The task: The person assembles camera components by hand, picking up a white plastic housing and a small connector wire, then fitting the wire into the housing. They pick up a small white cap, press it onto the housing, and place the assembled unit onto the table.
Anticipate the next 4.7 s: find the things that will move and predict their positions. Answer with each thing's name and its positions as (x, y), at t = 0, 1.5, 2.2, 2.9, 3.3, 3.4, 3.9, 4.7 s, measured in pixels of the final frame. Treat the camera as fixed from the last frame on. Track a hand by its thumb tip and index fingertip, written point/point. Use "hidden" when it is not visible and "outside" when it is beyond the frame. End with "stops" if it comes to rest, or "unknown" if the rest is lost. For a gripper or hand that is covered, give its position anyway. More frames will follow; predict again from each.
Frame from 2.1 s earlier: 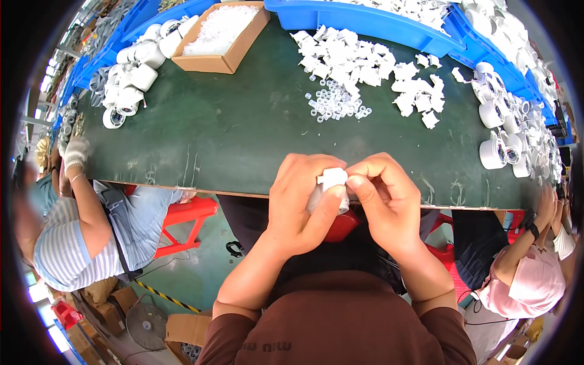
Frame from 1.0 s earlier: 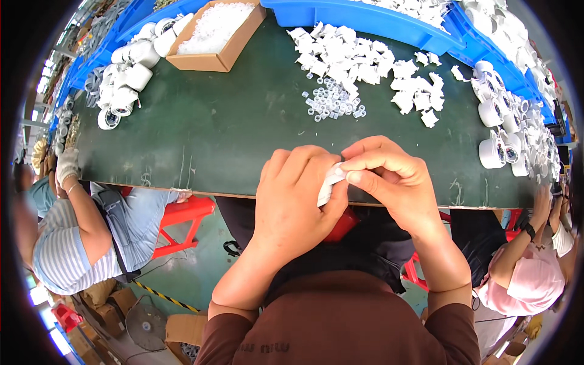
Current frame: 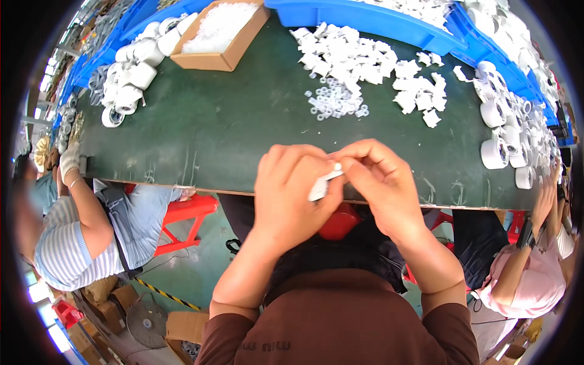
white camera housing with wire: (320, 186) (137, 98) stops
white camera housing with wire: (494, 153) (340, 189) (338, 193) (339, 206) (338, 220) (337, 221) (327, 181) (336, 175)
small white cap: hidden hidden hidden (380, 135) (362, 189) (362, 191) (362, 182) (347, 169)
left hand: (330, 178)/(328, 167) (347, 187)/(347, 166) (340, 180)/(340, 172) (339, 181)/(345, 178) (340, 194)/(348, 196) (341, 195)/(349, 197) (328, 164)/(330, 149) (335, 179)/(338, 155)
right hand: (343, 165)/(333, 157) (363, 183)/(363, 170) (386, 148)/(385, 142) (384, 140)/(380, 122) (369, 195)/(357, 178) (373, 197)/(356, 181) (358, 193)/(358, 160) (348, 186)/(350, 158)

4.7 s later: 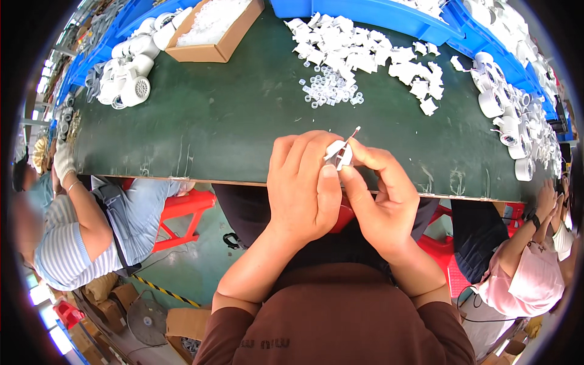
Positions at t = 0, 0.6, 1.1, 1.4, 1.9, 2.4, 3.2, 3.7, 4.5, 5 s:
white camera housing with wire: (332, 161) (319, 180) (321, 170) (332, 167) (326, 172) (329, 172) (299, 178) hidden hidden hidden
white camera housing with wire: (508, 131) (508, 131) (508, 131) (508, 131) (508, 131) (508, 131) (508, 131) (507, 130) (358, 166) (345, 173)
small white cap: (345, 157) (318, 151) (334, 158) (343, 153) (338, 159) (334, 161) (317, 169) hidden hidden hidden
small translucent ring: hidden hidden hidden (354, 101) (369, 139) (343, 157) hidden hidden hidden hidden
left hand: (332, 166)/(335, 142) (322, 161)/(322, 147) (328, 167)/(334, 145) (337, 163)/(343, 145) (332, 169)/(335, 151) (335, 169)/(334, 150) (312, 175)/(313, 162) (212, 136)/(197, 109) (363, 186)/(351, 131) (350, 178)/(348, 146)
right hand: (347, 174)/(347, 145) (347, 156)/(345, 137) (353, 153)/(351, 154) (364, 107)/(366, 100) (369, 140)/(366, 130) (348, 158)/(342, 149) (335, 158)/(329, 156) (497, 126)/(516, 114) (346, 182)/(350, 138) (362, 174)/(357, 161)

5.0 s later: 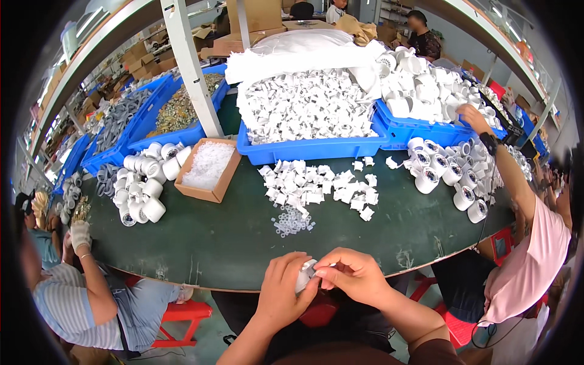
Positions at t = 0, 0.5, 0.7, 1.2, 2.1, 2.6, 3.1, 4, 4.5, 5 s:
white camera housing with wire: (305, 276) (297, 280) (298, 282) (296, 281) (315, 284) (318, 272) (318, 257) (317, 247) (317, 249) (306, 264)
small white cap: (366, 214) (366, 214) (366, 214) (365, 214) (321, 259) (336, 242) (330, 251) (328, 246) (325, 246) (314, 255)
left hand: (315, 279)/(309, 258) (300, 274)/(297, 266) (304, 276)/(301, 269) (303, 274)/(300, 268) (321, 274)/(319, 265) (321, 263)/(321, 255) (323, 253)/(322, 243) (318, 249)/(321, 238) (319, 255)/(320, 242) (315, 257)/(314, 249)
right hand: (319, 274)/(315, 267) (308, 271)/(306, 267) (313, 272)/(309, 272) (360, 218)/(366, 206) (322, 264)/(313, 246) (337, 249)/(331, 230) (333, 261)/(327, 241) (329, 258)/(326, 235) (324, 260)/(325, 239) (325, 257)/(324, 246)

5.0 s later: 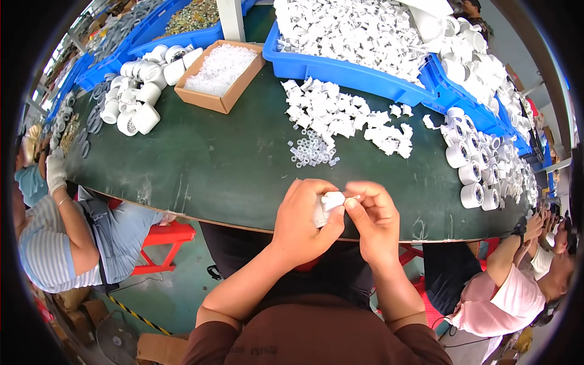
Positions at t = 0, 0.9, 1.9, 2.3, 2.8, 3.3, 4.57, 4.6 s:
white camera housing with wire: (325, 209) (324, 216) (325, 218) (328, 215) (316, 223) (194, 153) (165, 114) (165, 114)
white camera housing with wire: (472, 195) (472, 195) (472, 195) (472, 195) (472, 195) (470, 194) (318, 221) (316, 221)
small white cap: (333, 199) (334, 207) (327, 212) (328, 209) (321, 215) hidden hidden hidden
small translucent ring: hidden (333, 163) (333, 210) (329, 210) (325, 211) hidden hidden hidden
left hand: (334, 202)/(334, 192) (332, 216)/(335, 201) (330, 217)/(327, 203) (331, 215)/(330, 202) (322, 220)/(321, 209) (218, 173)/(191, 149) (330, 224)/(328, 200) (328, 222)/(326, 201)
right hand: (345, 204)/(347, 190) (340, 163)/(341, 159) (338, 210)/(331, 203) (331, 205)/(329, 201) (326, 210)/(325, 205) (456, 193)/(476, 184) (336, 218)/(333, 208) (335, 219)/(331, 209)

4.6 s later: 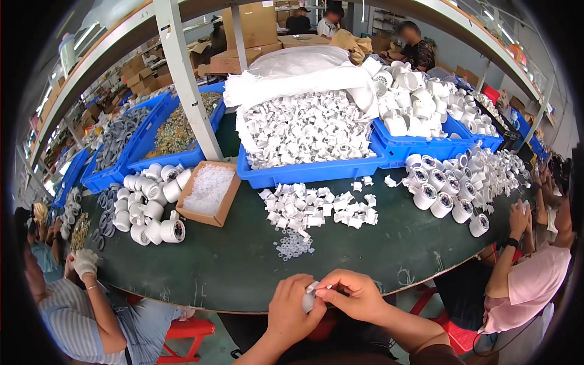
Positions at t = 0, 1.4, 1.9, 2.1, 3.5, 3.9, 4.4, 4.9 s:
white camera housing with wire: (309, 297) (306, 302) (305, 301) (305, 300) (296, 291) (299, 289) (298, 293) (296, 297)
small white cap: hidden hidden (368, 222) (372, 219) (315, 285) (311, 288) (307, 285) (303, 289)
left hand: (319, 296)/(313, 280) (314, 296)/(314, 290) (313, 292)/(311, 286) (309, 292)/(309, 286) (302, 286)/(304, 275) (302, 293)/(303, 274) unknown
right hand: (323, 292)/(318, 286) (350, 244)/(350, 220) (371, 225)/(371, 218) (374, 218)/(373, 213) (317, 296)/(310, 276) (310, 299)/(308, 277) (305, 298)/(309, 280) (315, 289)/(311, 288)

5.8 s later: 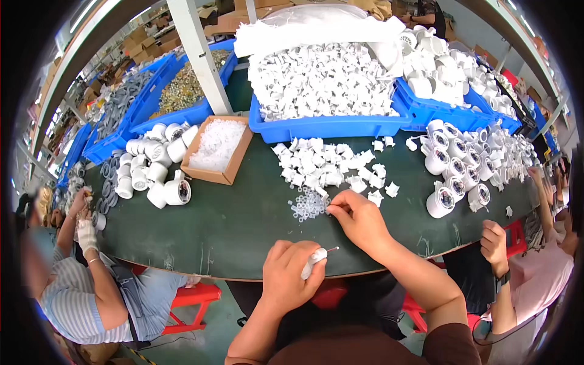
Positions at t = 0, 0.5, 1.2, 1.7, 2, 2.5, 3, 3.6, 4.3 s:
white camera housing with wire: (312, 264) (316, 268) (314, 266) (312, 269) (312, 270) (143, 225) stops
white camera housing with wire: (440, 203) (440, 203) (440, 203) (440, 203) (440, 203) (442, 203) (391, 232) (326, 262) (321, 265)
small translucent ring: (327, 209) (326, 256) (319, 255) hidden hidden hidden hidden hidden hidden
left hand: (319, 260)/(318, 248) (324, 266)/(322, 253) (323, 262)/(315, 253) (318, 262)/(312, 253) (317, 265)/(313, 256) (234, 244)/(217, 226) (326, 260)/(321, 242) (332, 264)/(326, 244) (326, 259)/(324, 250)
right hand: (332, 208)/(337, 207) (336, 261)/(328, 255) (324, 258)/(316, 251) (321, 252)/(316, 250) (317, 258)/(316, 254) (430, 215)/(451, 193) (380, 249)/(402, 217) (335, 261)/(329, 240) (336, 257)/(330, 251)

